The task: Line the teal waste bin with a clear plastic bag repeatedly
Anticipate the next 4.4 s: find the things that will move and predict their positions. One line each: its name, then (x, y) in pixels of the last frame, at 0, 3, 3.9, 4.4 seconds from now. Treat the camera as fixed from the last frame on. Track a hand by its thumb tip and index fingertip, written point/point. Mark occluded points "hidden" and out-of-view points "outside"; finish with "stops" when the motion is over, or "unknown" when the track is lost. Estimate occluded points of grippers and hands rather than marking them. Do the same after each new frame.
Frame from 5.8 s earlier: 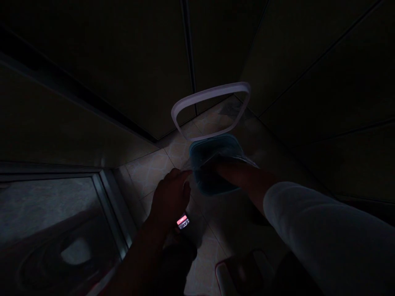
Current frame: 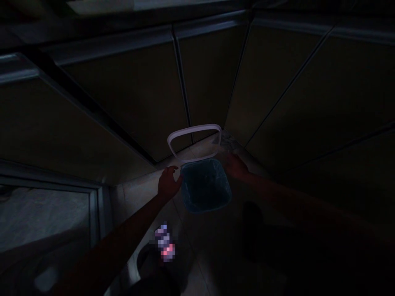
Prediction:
left hand: (181, 174)/(178, 168) (184, 195)/(185, 191) (186, 197)/(180, 196) (183, 203)/(177, 200)
right hand: (226, 163)/(226, 160) (193, 195)/(191, 196) (194, 211)/(194, 212) (195, 211)/(196, 212)

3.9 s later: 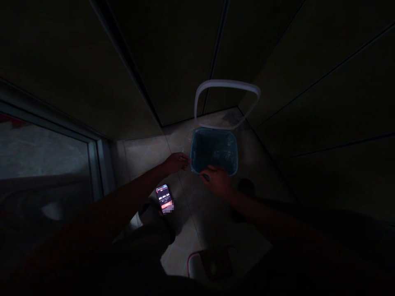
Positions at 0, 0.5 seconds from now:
left hand: (197, 162)/(189, 160) (191, 167)/(186, 164)

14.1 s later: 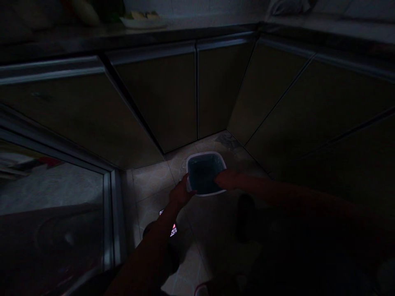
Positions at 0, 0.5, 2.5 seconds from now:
white hinged bin rim: (206, 173) (209, 177) (207, 164)
left hand: (196, 191)/(190, 177) (197, 180)/(190, 163) (196, 220)/(200, 196)
right hand: (217, 182)/(220, 184) (233, 173)/(228, 157) (221, 174)/(216, 179)

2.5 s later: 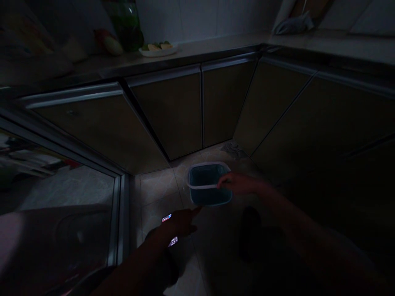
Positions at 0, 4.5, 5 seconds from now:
clear plastic bag: (209, 182) hidden (208, 222)
white hinged bin rim: (209, 175) (204, 147) (204, 147)

